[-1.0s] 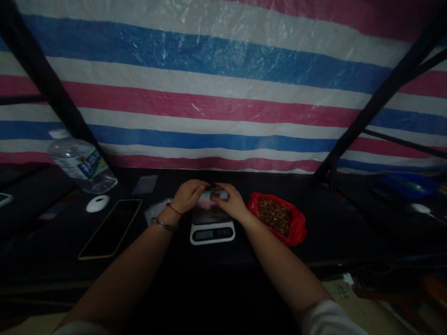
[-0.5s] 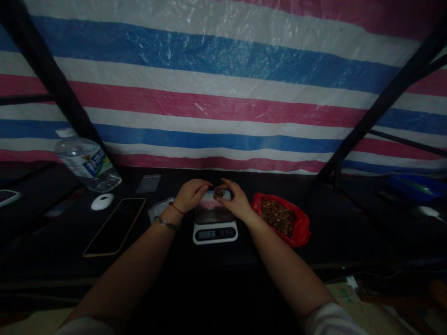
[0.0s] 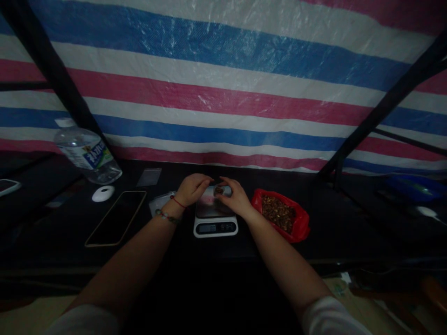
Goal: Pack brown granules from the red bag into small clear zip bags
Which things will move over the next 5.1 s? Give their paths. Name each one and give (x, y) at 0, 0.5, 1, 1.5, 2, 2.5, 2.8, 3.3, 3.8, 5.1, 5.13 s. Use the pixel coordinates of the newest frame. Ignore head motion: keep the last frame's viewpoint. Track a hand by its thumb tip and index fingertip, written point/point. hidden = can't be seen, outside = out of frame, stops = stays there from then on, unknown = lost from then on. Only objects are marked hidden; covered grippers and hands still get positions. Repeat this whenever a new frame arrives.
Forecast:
small clear cup: (220, 193) (219, 187) (229, 183) (274, 201) (229, 181) (216, 191) (217, 197) stops
left hand: (209, 181)/(214, 182) (218, 193)/(219, 181) (215, 190)/(218, 179) (215, 188)/(218, 182) (214, 188)/(216, 175) (219, 196)/(221, 185) (217, 194)/(220, 177) (206, 178)/(209, 179) (206, 177)/(209, 182) (204, 181)/(209, 183) (204, 181)/(209, 183)
right hand: (218, 196)/(218, 178) (218, 193)/(222, 172) (226, 188)/(231, 171) (274, 204)/(270, 201) (230, 183)/(228, 174) (230, 189)/(222, 184) (235, 212)/(238, 218) (233, 224)/(240, 230) (232, 225)/(241, 231) (233, 223)/(240, 226) (233, 223)/(240, 226)

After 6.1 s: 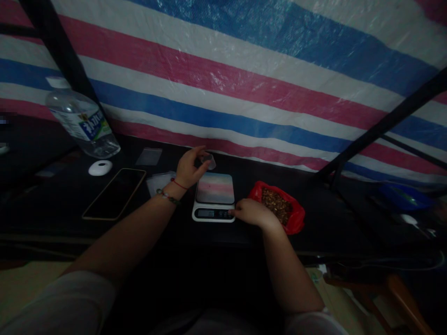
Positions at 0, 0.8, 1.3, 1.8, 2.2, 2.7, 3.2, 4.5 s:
small clear cup: (209, 162) (209, 162) (212, 167) (217, 185) (217, 183) (217, 183) (216, 182) (211, 172)
red bag of brown granules: (277, 207) (277, 207) (277, 207) (277, 207) (270, 206) (252, 179) (253, 179) (244, 173)
left hand: (210, 163)/(207, 148) (209, 161)/(209, 153) (215, 169)/(216, 160) (219, 181)/(223, 167) (216, 171)/(220, 167) (214, 171)/(219, 168) (217, 184)/(220, 172) (213, 173)/(215, 159)
right hand: (231, 212)/(236, 215) (230, 212)/(236, 215) (230, 212)/(236, 215) (240, 200)/(244, 207) (265, 205)/(261, 190) (247, 181)/(246, 172) (244, 179)/(243, 171) (253, 173)/(253, 167)

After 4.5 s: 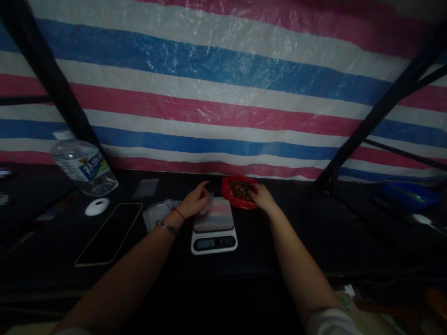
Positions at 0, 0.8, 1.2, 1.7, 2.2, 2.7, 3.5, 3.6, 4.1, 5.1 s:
small clear cup: (207, 196) (206, 189) (209, 182) (204, 186) (208, 188) (207, 188) (207, 187) (205, 186) (202, 185) (205, 187)
red bag of brown granules: (241, 192) (212, 187) stops
left hand: (209, 197)/(211, 182) (208, 195)/(208, 180) (211, 184)/(212, 177) (208, 188)/(208, 179) (212, 193)/(213, 184) (212, 193)/(213, 183) (211, 192)/(211, 182) (209, 190)/(210, 181) (205, 187)/(205, 179) (210, 191)/(211, 182)
right hand: (250, 191)/(249, 185) (229, 183)/(223, 178) (216, 196)/(213, 192) (214, 193)/(213, 194) (219, 183)/(214, 180) (213, 186)/(210, 180) (219, 181)/(210, 177) (219, 183)/(211, 179) (210, 193)/(207, 189) (207, 183)/(205, 177)

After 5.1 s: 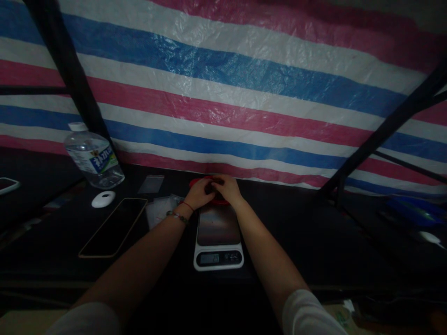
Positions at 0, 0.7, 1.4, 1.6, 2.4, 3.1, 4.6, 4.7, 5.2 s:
small clear cup: (210, 188) (206, 183) (208, 186) (210, 187) (210, 188) (210, 186) (221, 210) stops
left hand: (214, 192)/(216, 183) (209, 185)/(208, 177) (212, 189)/(214, 179) (213, 192)/(215, 182) (214, 192)/(217, 182) (214, 190)/(213, 178) (213, 193)/(216, 193) (212, 186)/(215, 187) unknown
right hand: (213, 183)/(211, 178) (214, 196)/(209, 190) (219, 190)/(216, 189) (219, 183)/(216, 179) (212, 185)/(210, 182) (229, 193)/(225, 189) (225, 205)/(222, 192) (233, 191)/(230, 188) (237, 190)/(233, 187)

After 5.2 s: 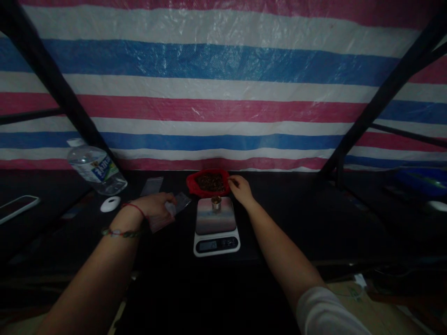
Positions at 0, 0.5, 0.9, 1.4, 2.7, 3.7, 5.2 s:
small clear cup: (217, 203) (217, 203) (217, 203) (217, 203) (217, 203) (215, 202) (216, 185)
small clear zip bag: hidden (175, 203) (210, 169) (213, 181) (216, 185) (200, 181) (202, 188)
right hand: (230, 182)/(226, 180) (230, 182)/(225, 180) (224, 184)/(218, 180) (215, 191)/(210, 178) (219, 186)/(212, 182) (216, 202)/(214, 187) (218, 192)/(213, 174)

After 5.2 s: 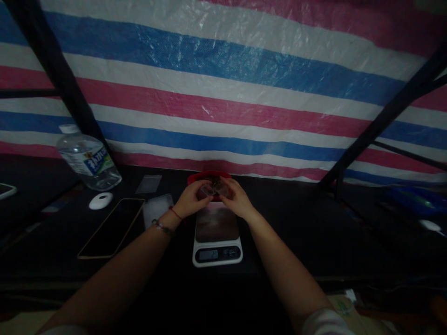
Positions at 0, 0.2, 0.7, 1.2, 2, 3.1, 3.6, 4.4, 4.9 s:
small clear cup: (221, 189) (220, 196) (216, 208) stops
small clear zip bag: (206, 191) (196, 184) (187, 180) (189, 181) stops
left hand: (211, 196)/(212, 183) (203, 188)/(202, 175) (194, 181)/(188, 170) (195, 183)/(190, 171) stops
right hand: (222, 196)/(219, 177) (220, 203)/(214, 188) (223, 184)/(219, 183) (205, 191)/(195, 184) (212, 186)/(208, 185) (215, 188)/(209, 187) (220, 203)/(212, 202) (217, 208)/(214, 206) (218, 207)/(212, 208)

